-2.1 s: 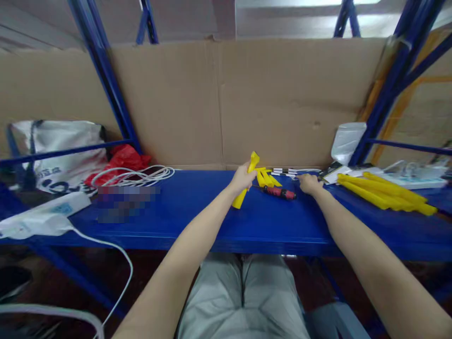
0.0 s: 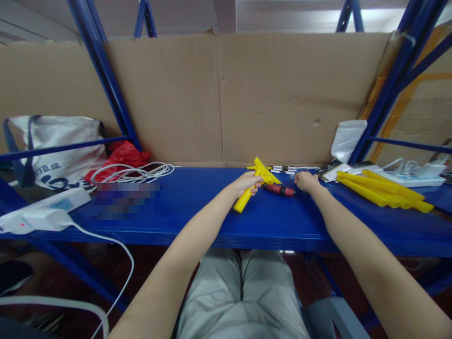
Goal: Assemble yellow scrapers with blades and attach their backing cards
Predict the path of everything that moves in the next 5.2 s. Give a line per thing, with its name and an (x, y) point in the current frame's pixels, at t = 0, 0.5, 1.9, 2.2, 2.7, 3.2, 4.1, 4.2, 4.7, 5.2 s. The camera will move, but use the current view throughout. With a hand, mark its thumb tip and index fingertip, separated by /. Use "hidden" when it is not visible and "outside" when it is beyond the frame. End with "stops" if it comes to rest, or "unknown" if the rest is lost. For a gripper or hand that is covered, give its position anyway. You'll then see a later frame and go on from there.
yellow scraper with blade: (252, 185) (252, 186) (253, 184) (253, 184) (253, 184) (243, 180) (236, 186) stops
red and black screwdriver: (276, 189) (276, 189) (276, 189) (276, 189) (276, 189) (277, 190) (280, 168) (281, 166) (282, 162) (282, 162)
left hand: (263, 181)/(267, 178) (264, 181)/(266, 178) (267, 181)/(267, 178) (268, 180)/(266, 177) (266, 179)/(265, 176) (252, 172)/(249, 170) (245, 179)/(246, 177) stops
right hand: (297, 180)/(295, 183) (293, 179)/(289, 180) (269, 172)/(269, 163) (270, 173)/(271, 165) (268, 170)/(270, 166) (282, 198)/(287, 194) (288, 156)/(292, 162) (290, 155)/(294, 160) stops

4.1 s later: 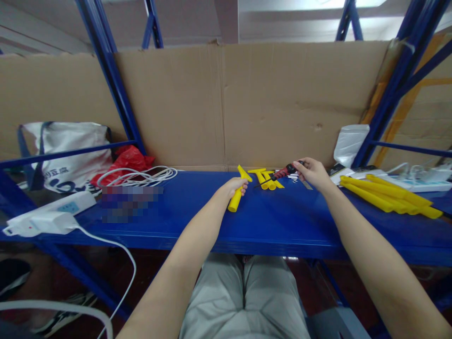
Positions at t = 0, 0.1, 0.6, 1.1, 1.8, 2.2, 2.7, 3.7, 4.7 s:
right hand: (290, 161)/(294, 166) (292, 159)/(296, 164) (294, 158)/(296, 163) (294, 158)/(296, 161) (295, 155)/(297, 162) (297, 152)/(299, 161) (300, 154)/(296, 160) (295, 156)/(297, 162) (296, 157)/(301, 162)

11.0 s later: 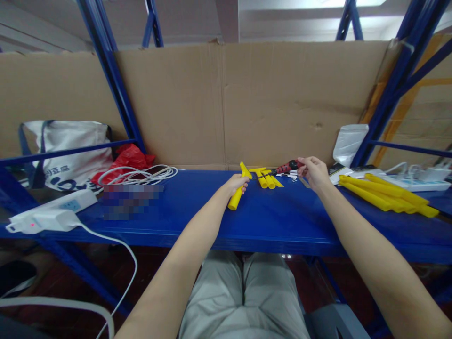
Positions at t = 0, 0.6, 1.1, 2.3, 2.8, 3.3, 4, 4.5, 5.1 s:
yellow scraper with blade: (239, 187) (241, 188) (243, 189) (258, 183) stops
red and black screwdriver: (284, 169) (276, 177) (269, 193) stops
left hand: (249, 181)/(250, 179) (251, 181)/(253, 179) (250, 183)/(252, 175) (259, 188)/(270, 177) stops
right hand: (296, 158)/(305, 163) (284, 167)/(293, 171) (278, 198)/(281, 195) (277, 185)/(282, 186) (293, 182)/(290, 183) (299, 183)/(292, 178) (292, 182)/(289, 182) unknown

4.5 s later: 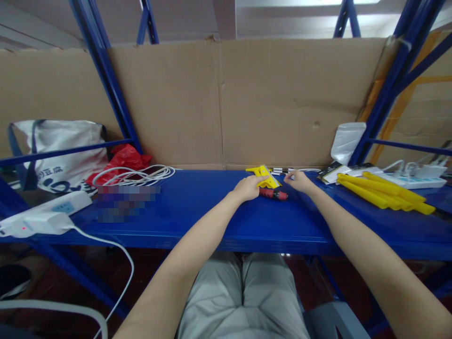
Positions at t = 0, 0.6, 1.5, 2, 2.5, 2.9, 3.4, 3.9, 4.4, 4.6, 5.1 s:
yellow scraper with blade: (256, 183) (258, 182) (258, 178) (260, 178) (257, 172) (253, 182) (258, 189) stops
left hand: (257, 186)/(268, 177) (259, 186)/(270, 176) (258, 182)/(267, 170) (258, 184)/(272, 173) (256, 181)/(266, 161) (260, 177)/(258, 160) (266, 186)/(266, 170) (266, 190)/(266, 172) (267, 190)/(265, 174) (268, 190)/(267, 174) (267, 190)/(269, 174)

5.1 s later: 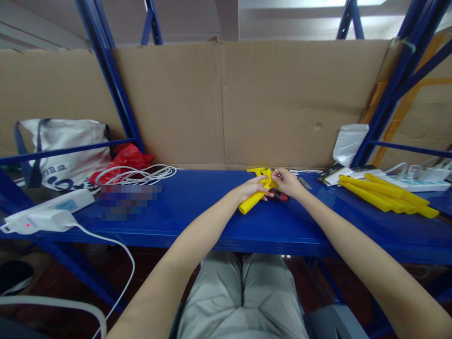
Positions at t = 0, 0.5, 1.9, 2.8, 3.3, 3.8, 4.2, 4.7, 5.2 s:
yellow scraper with blade: (258, 192) (259, 191) (249, 185) (255, 191) (255, 191) (255, 191) (253, 190) (250, 186) (246, 189)
red and black screwdriver: (273, 195) (273, 195) (279, 176) (304, 162) (304, 162) (303, 162) (298, 160) (290, 160) (282, 165)
left hand: (268, 191)/(270, 175) (272, 187)/(270, 171) (255, 177)/(248, 165) (266, 184)/(268, 172) (267, 184)/(268, 172) (266, 184)/(268, 172) (263, 183)/(264, 172) (259, 179)/(255, 167) (251, 183)/(249, 172)
right hand: (273, 176)/(272, 177) (272, 171)/(273, 168) (286, 165)/(291, 169) (329, 146)/(329, 157) (329, 146)/(329, 157) (327, 146)/(329, 155) (318, 146)/(321, 151) (313, 147)/(309, 152) (297, 154)/(300, 163)

